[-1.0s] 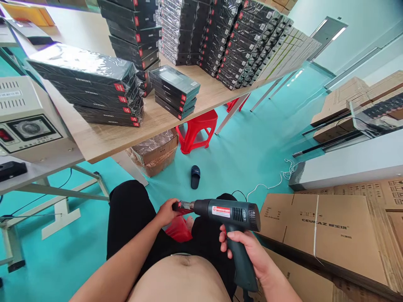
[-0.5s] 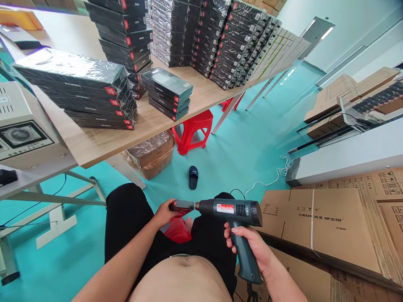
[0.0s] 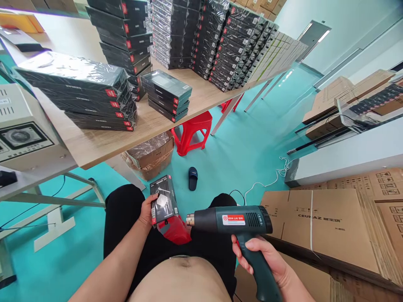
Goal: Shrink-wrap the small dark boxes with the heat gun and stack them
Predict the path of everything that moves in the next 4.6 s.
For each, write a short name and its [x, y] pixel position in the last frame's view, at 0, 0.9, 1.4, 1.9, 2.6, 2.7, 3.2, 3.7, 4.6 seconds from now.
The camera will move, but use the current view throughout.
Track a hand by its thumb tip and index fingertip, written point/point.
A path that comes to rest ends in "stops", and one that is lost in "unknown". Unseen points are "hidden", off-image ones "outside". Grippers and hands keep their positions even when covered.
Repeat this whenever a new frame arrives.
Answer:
dark teal heat gun: [239, 221] [220, 220] [210, 213] [206, 197] [198, 192] [194, 207] [223, 207] [226, 203] [208, 190]
right hand: [246, 242]/[233, 239] [225, 243]/[215, 239] [211, 234]/[205, 229] [207, 215]/[202, 213] [199, 213]/[194, 209] [199, 222]/[193, 218] [221, 225]/[213, 220] [225, 215]/[218, 211] [206, 214]/[201, 210]

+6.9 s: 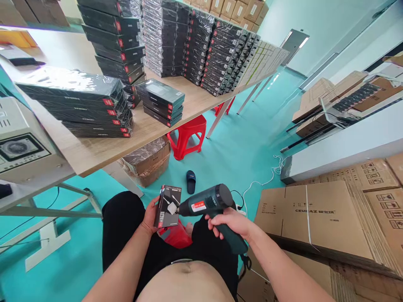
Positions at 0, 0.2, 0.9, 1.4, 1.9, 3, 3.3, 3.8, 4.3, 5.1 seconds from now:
dark teal heat gun: [208, 202] [200, 195] [217, 201] [208, 206] [207, 200] [214, 201] [224, 207] [217, 210] [214, 209] [214, 198]
small dark product box: [168, 206] [168, 210] [162, 198] [159, 201] [158, 198] [160, 199] [160, 199] [160, 199] [164, 204] [170, 211]
left hand: [163, 198]/[172, 201] [164, 198]/[172, 202] [153, 192]/[161, 191] [155, 194]/[161, 195] [156, 194]/[159, 197] unknown
right hand: [211, 219]/[206, 216] [203, 216]/[197, 212] [217, 220]/[211, 217] [206, 225]/[201, 221] [205, 220]/[200, 217] [215, 216]/[208, 214] [224, 225]/[216, 222] [218, 230]/[210, 226] [213, 230]/[205, 224] [213, 216]/[206, 212]

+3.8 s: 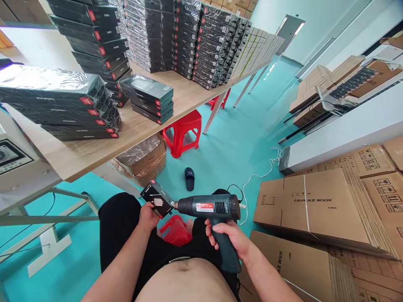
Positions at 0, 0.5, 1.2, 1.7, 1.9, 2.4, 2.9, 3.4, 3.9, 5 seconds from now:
dark teal heat gun: [213, 207] [211, 206] [210, 195] [205, 193] [204, 218] [208, 215] [221, 203] [216, 197] [200, 198] [204, 196]
small dark product box: [157, 199] [162, 203] [168, 210] [167, 209] [165, 206] [161, 204] [156, 202] [164, 207] [164, 208] [163, 204]
left hand: [157, 205]/[157, 200] [159, 205]/[161, 202] [163, 208]/[165, 207] [161, 205]/[162, 205] [159, 204]/[159, 205] unknown
right hand: [215, 227]/[207, 223] [210, 227]/[202, 222] [209, 213]/[203, 209] [206, 215]/[201, 212] [210, 239]/[203, 235] [211, 239]/[205, 235] [222, 218]/[214, 216] [216, 210]/[210, 208] [204, 219]/[197, 217] [207, 219]/[202, 217]

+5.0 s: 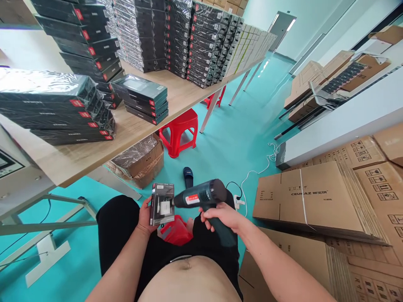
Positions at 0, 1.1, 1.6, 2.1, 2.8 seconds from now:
dark teal heat gun: [202, 195] [200, 200] [211, 195] [212, 196] [218, 207]
small dark product box: [162, 205] [157, 200] stops
left hand: [155, 198]/[164, 196] [150, 196]/[156, 197] [148, 196]/[156, 197] unknown
right hand: [207, 218]/[201, 216] [197, 221]/[193, 217] [210, 211]/[205, 209] [211, 213]/[204, 211] [219, 226]/[212, 222]

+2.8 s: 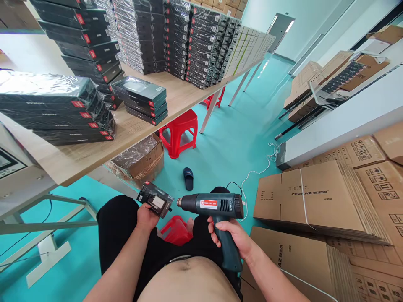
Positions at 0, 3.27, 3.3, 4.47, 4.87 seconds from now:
dark teal heat gun: [216, 206] [218, 211] [216, 215] [218, 201] [213, 195]
small dark product box: [155, 200] hidden hidden [170, 204] [166, 207]
right hand: [218, 224]/[210, 220] [220, 233]/[211, 230] [220, 234]/[211, 231] [220, 219]/[213, 216] [216, 214]/[208, 210]

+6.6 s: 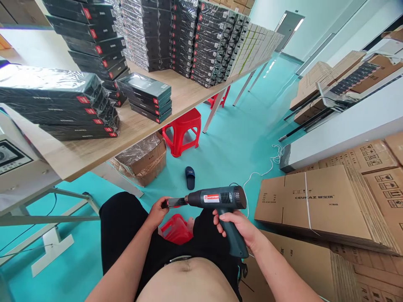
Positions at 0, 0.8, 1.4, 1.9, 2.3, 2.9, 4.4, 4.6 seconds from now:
dark teal heat gun: [220, 199] [204, 208] [208, 206] [221, 202] [217, 203] [210, 200] [204, 219] [212, 220]
small dark product box: [174, 202] [170, 207] [170, 205] [175, 203] [175, 203] [173, 204] [162, 207] [162, 206]
left hand: [169, 209]/[174, 199] [167, 212]/[175, 202] [167, 211]/[173, 200] [166, 209]/[172, 198] [166, 209]/[172, 199] [168, 209]/[172, 201] [156, 202]/[157, 201] [154, 202]/[155, 199]
right hand: [222, 216]/[216, 213] [204, 229]/[198, 225] [207, 227]/[203, 223] [221, 220]/[216, 217] [215, 222]/[211, 219] [208, 221]/[204, 217] [211, 243]/[204, 238] [216, 244]/[210, 239]

